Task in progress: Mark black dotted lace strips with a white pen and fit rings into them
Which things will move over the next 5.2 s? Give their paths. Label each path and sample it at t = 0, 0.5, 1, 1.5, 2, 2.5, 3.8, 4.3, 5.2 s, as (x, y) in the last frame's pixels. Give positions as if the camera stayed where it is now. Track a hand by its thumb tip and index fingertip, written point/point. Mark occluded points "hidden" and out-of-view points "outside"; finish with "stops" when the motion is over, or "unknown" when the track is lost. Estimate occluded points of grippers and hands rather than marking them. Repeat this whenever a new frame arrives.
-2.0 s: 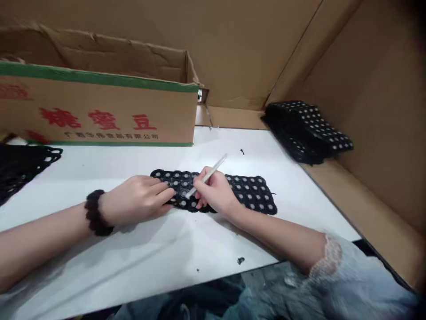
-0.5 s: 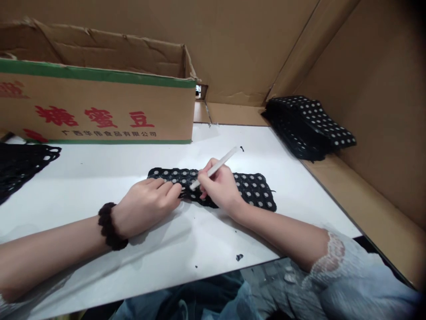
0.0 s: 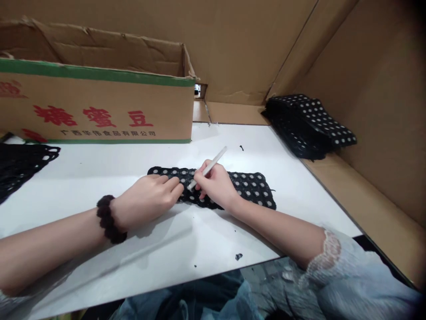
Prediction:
white pen: (208, 168) (207, 167) (206, 167) (203, 167) (208, 164) (210, 168) (218, 166) (204, 176) (211, 168)
black dotted lace strip: (210, 188) (210, 188) (210, 188) (211, 188) (208, 192) (206, 195) (203, 194) (202, 191) (201, 191)
left hand: (174, 190)/(170, 195) (178, 191)/(173, 194) (181, 190)/(173, 194) (175, 190)/(173, 188) (179, 180)/(184, 171) (177, 180)/(187, 172) (181, 173)/(183, 180) (180, 174)/(174, 181) (176, 180)/(177, 183)

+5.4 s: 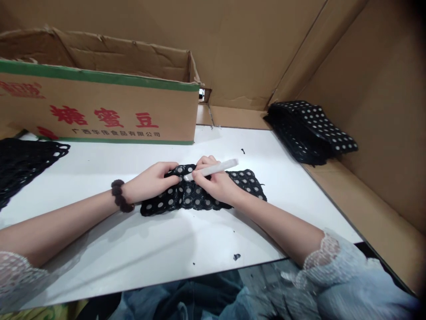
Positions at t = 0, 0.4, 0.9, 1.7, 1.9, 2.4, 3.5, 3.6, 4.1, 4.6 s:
white pen: (211, 170) (206, 173) (218, 163) (203, 178) (218, 167) (218, 168) (218, 174) (217, 176) (216, 181) (210, 184)
left hand: (179, 178)/(180, 181) (180, 177)/(181, 182) (183, 169)/(180, 173) (187, 174)/(181, 176) (187, 169)/(180, 172) (188, 179)/(180, 181) (189, 190)/(181, 181) (189, 190)/(181, 184) (186, 186)/(179, 187) (188, 188)/(180, 195)
right hand: (194, 172)/(197, 183) (192, 171)/(196, 180) (203, 166)/(206, 179) (192, 169)/(195, 176) (201, 164)/(204, 175) (201, 171)/(207, 185) (203, 179)/(211, 190) (201, 180)/(210, 192) (197, 184)/(205, 193) (194, 183)/(200, 192)

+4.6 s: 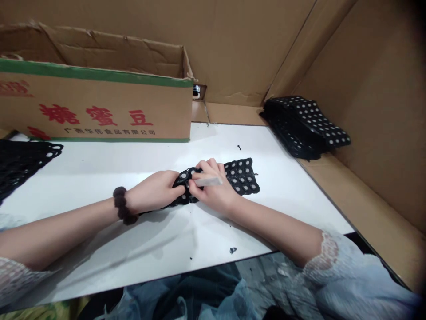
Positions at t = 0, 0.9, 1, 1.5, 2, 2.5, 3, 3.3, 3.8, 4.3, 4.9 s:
white pen: (206, 181) (211, 169) (212, 169) (211, 169) (210, 170) (209, 170) (208, 169) (205, 169) (226, 154) (220, 158) (208, 166)
black dotted lace strip: (192, 185) (196, 179) (197, 178) (197, 178) (197, 177) (197, 177) (196, 177) (195, 177) (195, 180) stops
left hand: (185, 185)/(177, 192) (179, 173)/(177, 165) (178, 188)/(176, 181) (173, 190)/(179, 183) (175, 189)/(178, 184) (181, 189)/(173, 190) (182, 185)/(177, 188) (182, 184)/(176, 188) (188, 167)/(182, 168) (186, 167)/(190, 164) (188, 166)/(188, 169)
right hand: (190, 181)/(197, 189) (197, 176)/(203, 182) (197, 177)/(202, 183) (197, 177)/(202, 183) (197, 178)/(203, 184) (196, 178)/(200, 186) (196, 177)/(200, 186) (192, 179)/(199, 184) (211, 154)/(210, 167) (205, 158)/(207, 170) (196, 163)/(200, 170)

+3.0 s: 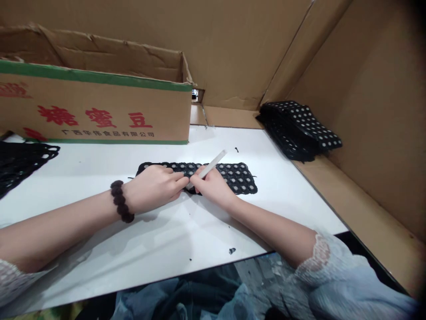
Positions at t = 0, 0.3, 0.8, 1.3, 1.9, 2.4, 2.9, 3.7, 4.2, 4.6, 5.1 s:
white pen: (206, 170) (204, 170) (224, 155) (218, 160) (207, 168) (224, 155) (218, 165) (216, 165) (213, 172) (213, 175) (210, 174)
left hand: (181, 186)/(176, 189) (181, 185)/(175, 189) (186, 168)/(180, 169) (185, 168)/(188, 165) (187, 168)/(186, 170) (187, 160)/(188, 163) (190, 169)/(187, 171) (188, 172)/(182, 167) (187, 179)/(179, 179) (185, 179)/(181, 180) (187, 177)/(185, 178)
right hand: (194, 178)/(199, 187) (191, 181)/(197, 185) (209, 156)/(208, 169) (204, 159)/(205, 171) (194, 164)/(199, 172) (206, 155)/(211, 169) (201, 164)/(207, 176) (199, 169)/(205, 181) (196, 173)/(202, 182) (194, 175)/(201, 182) (196, 168)/(199, 173)

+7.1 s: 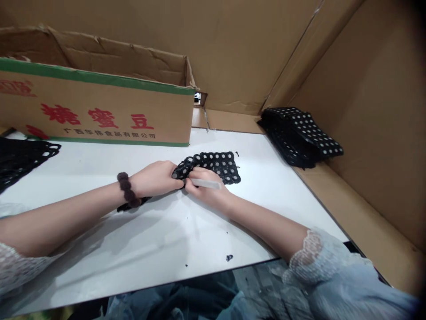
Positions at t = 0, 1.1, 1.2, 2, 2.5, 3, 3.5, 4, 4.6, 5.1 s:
white pen: (203, 183) (216, 167) (217, 167) (224, 156) (221, 165) (219, 168) (211, 178) (225, 167) (221, 170) (215, 173)
black dotted lace strip: (184, 172) (182, 179) (182, 179) (191, 188) (192, 196) (190, 197) (187, 193) (187, 189) stops
left hand: (180, 182)/(173, 185) (183, 171)/(179, 165) (184, 163)/(180, 166) (184, 170)/(183, 174) (192, 176)/(190, 181) (195, 178)/(190, 181) (191, 173)/(180, 176) (193, 177)/(185, 180) stops
right hand: (188, 180)/(195, 188) (197, 166)/(201, 178) (197, 166)/(201, 179) (206, 157)/(210, 170) (204, 167)/(206, 180) (204, 171)/(209, 183) (197, 170)/(201, 175) (204, 168)/(207, 177) (199, 173)/(206, 183) (198, 171)/(203, 179)

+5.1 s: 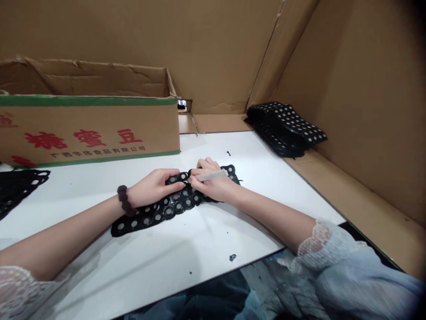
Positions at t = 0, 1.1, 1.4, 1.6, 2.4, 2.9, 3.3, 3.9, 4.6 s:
white pen: (208, 176) (208, 185) (204, 189) (203, 190) (210, 184) (207, 186) (203, 194) (216, 170) (213, 174)
left hand: (186, 183)/(177, 187) (183, 195)/(174, 197) (183, 196)/(181, 198) (183, 196)/(181, 199) (184, 200)/(172, 202) (182, 197)/(176, 200) (183, 198)/(176, 200) (180, 178)/(173, 181) (190, 173)/(189, 177)
right hand: (191, 176)/(197, 184) (191, 190)/(203, 197) (189, 190)/(199, 196) (188, 187)/(197, 194) (190, 190)/(204, 198) (188, 191)/(201, 200) (187, 192)/(198, 199) (198, 160)/(193, 154) (199, 166)/(197, 163)

